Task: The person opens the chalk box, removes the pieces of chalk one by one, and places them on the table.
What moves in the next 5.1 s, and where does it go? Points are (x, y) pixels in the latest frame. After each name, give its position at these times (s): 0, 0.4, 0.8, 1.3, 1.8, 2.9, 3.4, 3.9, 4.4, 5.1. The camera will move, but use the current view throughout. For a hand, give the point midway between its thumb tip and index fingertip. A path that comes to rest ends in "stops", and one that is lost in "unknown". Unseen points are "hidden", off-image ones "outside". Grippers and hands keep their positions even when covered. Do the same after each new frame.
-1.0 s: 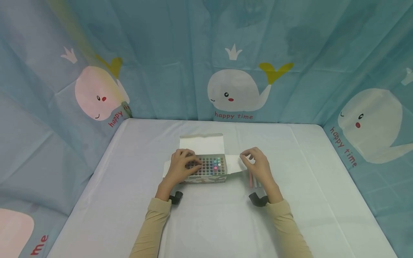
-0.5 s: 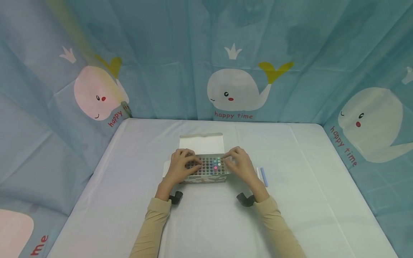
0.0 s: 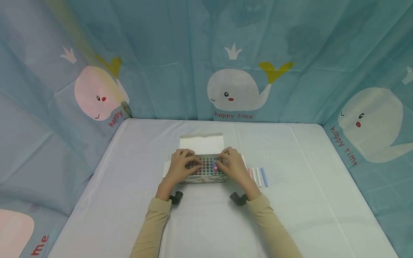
green chalk stick: (216, 161) (216, 161) (215, 159) (216, 157) (221, 156) (246, 161) (261, 164) (268, 172) (269, 176) (269, 177)
right hand: (212, 161) (211, 162) (211, 160) (211, 156) (217, 151) (242, 155) (257, 157) (265, 165) (264, 168) (262, 160)

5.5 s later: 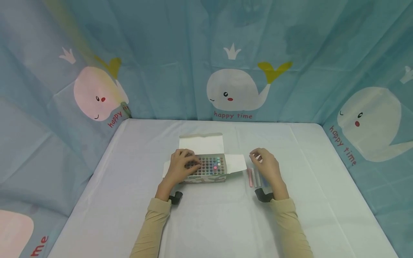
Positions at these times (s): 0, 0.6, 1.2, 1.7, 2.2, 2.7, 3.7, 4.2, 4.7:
blue chalk stick: (216, 164) (216, 164) (215, 164) (215, 164) (216, 162) (219, 160) (231, 158) (238, 160) (248, 161)
right hand: (248, 156) (223, 160) (211, 166) (211, 165) (212, 161) (217, 155) (230, 151) (235, 154) (245, 154)

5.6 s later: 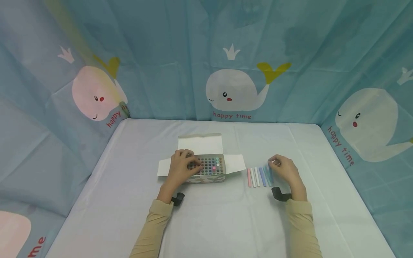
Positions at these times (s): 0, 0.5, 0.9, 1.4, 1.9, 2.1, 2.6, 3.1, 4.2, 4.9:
pink chalk stick: (214, 168) (214, 168) (214, 168) (214, 168) (214, 168) (214, 168) (214, 168) (215, 168) (217, 164) (230, 163)
right hand: (266, 162) (266, 167) (266, 168) (260, 161) (234, 163) (224, 166) (212, 169) (211, 170) (214, 160) (227, 156)

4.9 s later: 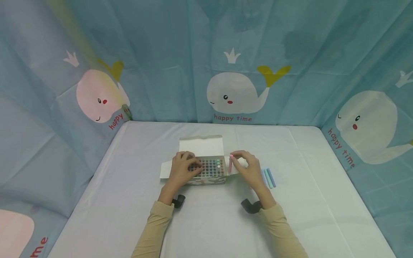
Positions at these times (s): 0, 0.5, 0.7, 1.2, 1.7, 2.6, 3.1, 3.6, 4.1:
pink chalk stick: (230, 164) (243, 163) (250, 163) (265, 166) (276, 173) (275, 177) stops
right hand: (227, 157) (239, 157) (246, 156) (262, 157) (272, 163) (271, 169) (266, 162) (247, 161) (233, 164)

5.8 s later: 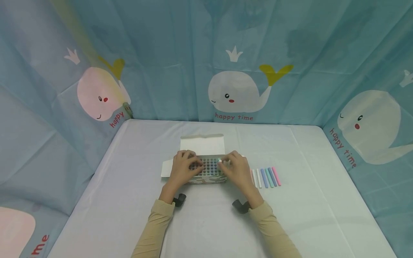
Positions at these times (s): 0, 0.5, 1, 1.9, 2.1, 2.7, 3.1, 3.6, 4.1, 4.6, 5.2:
white chalk stick: (220, 163) (223, 161) (234, 161) (262, 161) (268, 163) (279, 171) (281, 174) stops
right hand: (217, 163) (219, 159) (233, 154) (258, 154) (264, 155) (276, 162) (277, 166) (275, 167) (275, 166) (265, 159) (247, 160)

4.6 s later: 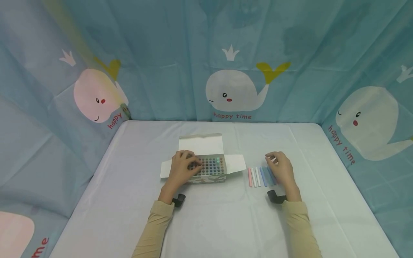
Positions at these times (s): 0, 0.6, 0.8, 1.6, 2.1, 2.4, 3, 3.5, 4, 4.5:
green chalk stick: (218, 161) (218, 161) (218, 161) (218, 161) (218, 161) (219, 160) (222, 157) (227, 161) (241, 161) (255, 160)
right hand: (264, 158) (246, 159) (241, 159) (216, 164) (215, 164) (216, 162) (219, 157) (225, 154) (238, 154) (252, 152)

